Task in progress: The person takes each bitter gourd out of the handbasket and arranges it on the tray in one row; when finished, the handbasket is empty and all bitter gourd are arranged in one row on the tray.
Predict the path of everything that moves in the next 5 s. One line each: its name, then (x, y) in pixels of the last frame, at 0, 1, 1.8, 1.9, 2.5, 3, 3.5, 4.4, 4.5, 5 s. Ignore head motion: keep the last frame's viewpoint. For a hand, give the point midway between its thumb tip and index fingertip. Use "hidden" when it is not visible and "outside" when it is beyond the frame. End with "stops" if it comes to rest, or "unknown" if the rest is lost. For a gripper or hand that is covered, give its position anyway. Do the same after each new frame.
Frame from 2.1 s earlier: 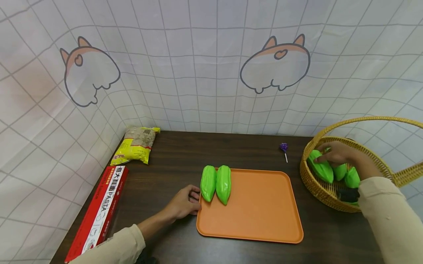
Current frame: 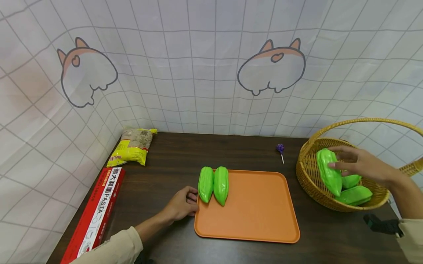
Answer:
green bitter gourd: (329, 172) (309, 178) (282, 185) (279, 185) (267, 186) (256, 185) (249, 184) (237, 185) stops
right hand: (324, 156) (303, 160) (277, 168) (274, 168) (263, 169) (253, 169) (247, 169) (236, 170) stops

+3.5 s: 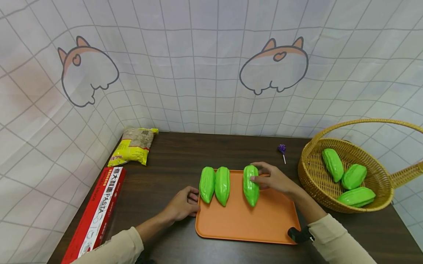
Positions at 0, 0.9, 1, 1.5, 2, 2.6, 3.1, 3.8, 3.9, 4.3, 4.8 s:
green bitter gourd: (251, 185) (238, 185) stops
right hand: (249, 170) (238, 170) (237, 170) (238, 171) (238, 170) (245, 168) (257, 165) (292, 162) (297, 162) (316, 157) (326, 147)

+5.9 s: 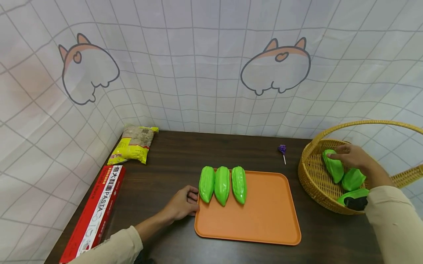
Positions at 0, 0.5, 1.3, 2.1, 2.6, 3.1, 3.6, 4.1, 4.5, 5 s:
green bitter gourd: (334, 166) (333, 166) (331, 166) (331, 163) (331, 159) (331, 159) (332, 162) (332, 166) (329, 171) (320, 175)
right hand: (327, 151) (327, 155) (325, 155) (324, 150) (324, 146) (324, 147) (326, 149) (328, 150) (323, 155) (314, 158)

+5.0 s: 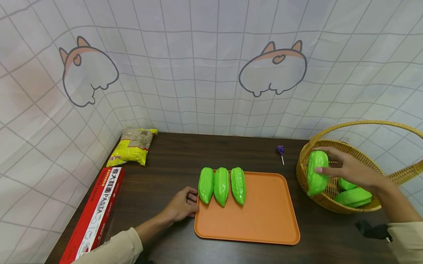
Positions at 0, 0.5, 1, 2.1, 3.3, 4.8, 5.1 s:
green bitter gourd: (317, 173) (306, 176) (295, 180) (274, 186) (257, 188) (251, 188) (251, 188)
right hand: (312, 158) (300, 161) (288, 166) (267, 172) (253, 173) (250, 175) (257, 172)

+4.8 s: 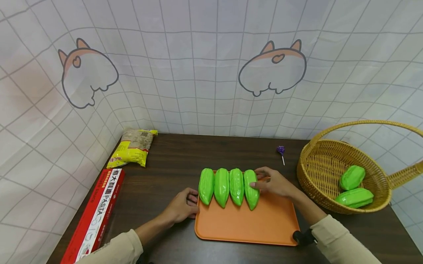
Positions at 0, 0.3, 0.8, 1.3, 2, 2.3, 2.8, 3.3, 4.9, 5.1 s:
green bitter gourd: (352, 177) (352, 177) (352, 177) (352, 177) (352, 177) (352, 177) (350, 178) (348, 176) hidden (342, 175)
right hand: (251, 175) (257, 172) (276, 166) (304, 165) (328, 156) (336, 154) (335, 155) (333, 152) unknown

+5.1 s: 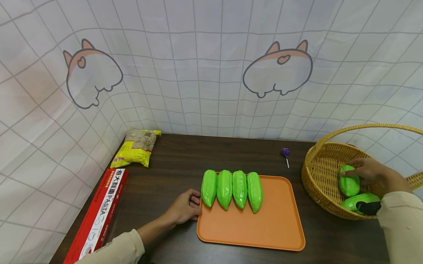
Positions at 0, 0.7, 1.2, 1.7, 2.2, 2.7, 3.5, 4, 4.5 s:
green bitter gourd: (349, 180) (348, 175) (346, 170) (347, 170) (345, 170) (343, 172) (340, 176) (336, 178) (332, 182)
right hand: (340, 167) (340, 161) (339, 155) (338, 155) (336, 155) (334, 156) (331, 158) (326, 160) (322, 163)

